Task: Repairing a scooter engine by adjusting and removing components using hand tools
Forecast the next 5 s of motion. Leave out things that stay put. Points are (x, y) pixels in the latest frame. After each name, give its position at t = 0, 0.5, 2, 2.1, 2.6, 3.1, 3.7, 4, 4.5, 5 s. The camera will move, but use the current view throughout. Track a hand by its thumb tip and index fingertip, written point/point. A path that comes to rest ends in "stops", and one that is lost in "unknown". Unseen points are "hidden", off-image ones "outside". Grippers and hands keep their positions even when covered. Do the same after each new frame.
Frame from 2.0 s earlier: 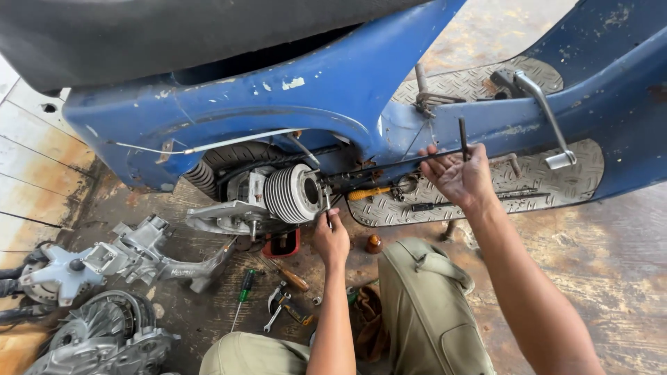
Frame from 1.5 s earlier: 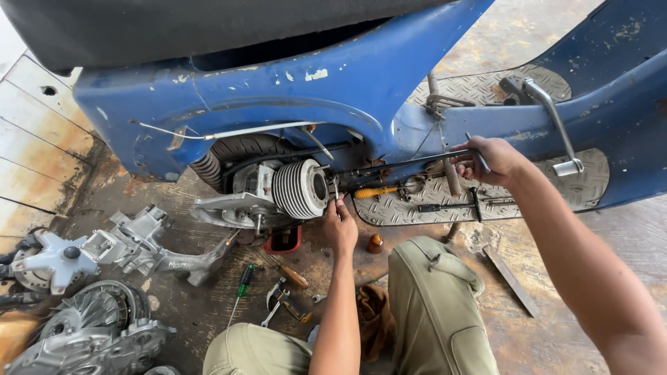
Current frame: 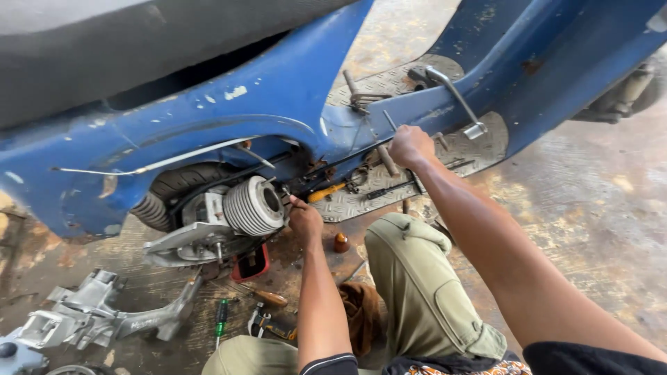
black T-handle socket wrench: (354, 154) (350, 157) (354, 144) (354, 145) (352, 149) (352, 144) (363, 139) (361, 142) (366, 141) (358, 146)
silver open-end spanner: (288, 196) (287, 198) (282, 204) (280, 204) (283, 197) (301, 196) (350, 141) (347, 141) (350, 143) (354, 184)
left hand: (288, 194)/(303, 203) (287, 197)/(303, 209) (288, 216)/(285, 210) (287, 216)/(284, 210) (292, 210)/(284, 203) (309, 209)/(301, 201) (351, 154)/(345, 151) (350, 154)/(344, 145) (356, 154)/(347, 149) (350, 192)/(350, 190)
right hand: (391, 142)/(397, 147) (389, 148)/(396, 152) (401, 121)/(383, 111) (400, 124)/(383, 112) (384, 132)/(379, 127) (385, 121)/(390, 111) (409, 125)/(390, 121) (404, 113)/(384, 123) (388, 130)/(385, 125) (388, 134)/(386, 128)

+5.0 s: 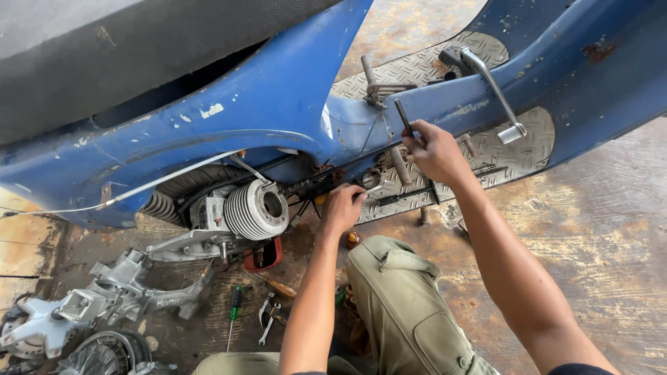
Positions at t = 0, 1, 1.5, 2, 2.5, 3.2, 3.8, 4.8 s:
left hand: (363, 198)/(364, 196) (358, 164)/(356, 145) (353, 158)/(354, 161) (355, 157)/(355, 161) (360, 159)/(357, 156) (354, 156)/(353, 158) (351, 157)/(353, 160) (350, 156)/(352, 154)
right hand: (405, 144)/(403, 136) (419, 140)/(412, 123) (421, 130)/(404, 131) (406, 136)/(395, 129) (401, 144)/(399, 131) (384, 135)/(389, 146) (388, 135)/(388, 145) (394, 134)/(387, 134)

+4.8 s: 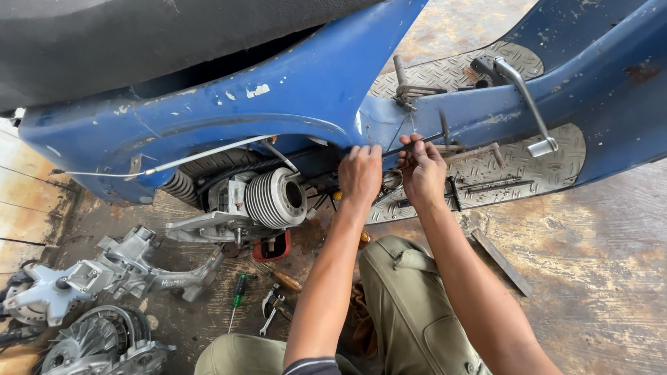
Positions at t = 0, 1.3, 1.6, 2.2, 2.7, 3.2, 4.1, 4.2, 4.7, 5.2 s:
black T-handle socket wrench: (396, 151) (388, 157) (387, 158) (386, 159) (393, 156) (411, 178) (438, 166) (438, 146) (449, 128) (452, 127)
silver open-end spanner: (388, 195) (344, 207) (306, 213) (309, 205) (310, 196) (339, 208) (397, 169) (406, 149) (426, 121) (428, 119)
left hand: (374, 155)/(376, 154) (338, 226)/(337, 222) (308, 235)/(307, 231) (315, 224)/(316, 218) (310, 213)/(323, 219) (337, 224)/(334, 231) (401, 191)/(383, 192) (404, 169)/(390, 168) (416, 144)/(406, 135) (420, 126)/(411, 132)
right hand: (423, 138)/(416, 137) (416, 147)/(424, 162) (435, 135)/(455, 123) (432, 137)/(431, 143) (439, 136)/(442, 149) (458, 152)/(459, 166) (485, 145)/(487, 138) (491, 128)/(495, 112) (496, 121)/(490, 112) (487, 126)/(489, 112)

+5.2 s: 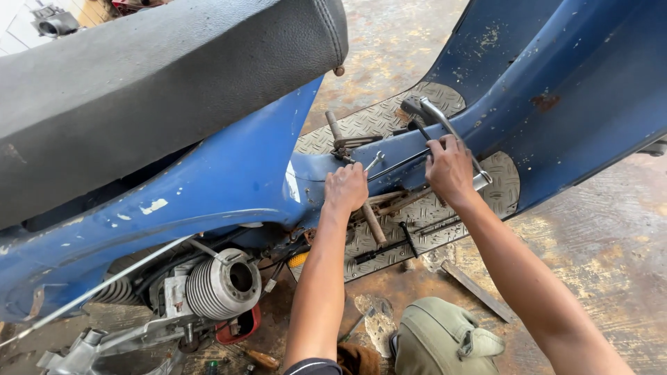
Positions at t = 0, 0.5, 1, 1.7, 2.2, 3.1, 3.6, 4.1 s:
silver open-end spanner: (371, 165) (387, 154) (374, 169) stops
left hand: (365, 172)/(359, 178) (377, 164)/(374, 163) (355, 205)/(356, 205) (284, 278)/(290, 272) (283, 276)/(286, 267) (278, 272)/(276, 258) (281, 266)/(279, 256) (281, 266)/(278, 255)
right hand: (430, 157)/(429, 145) (429, 160)/(429, 143) (367, 190)/(366, 200) (279, 254)/(290, 252) (275, 256)/(279, 250) (279, 257)/(284, 250) (282, 258)/(279, 247) (284, 256)/(280, 245)

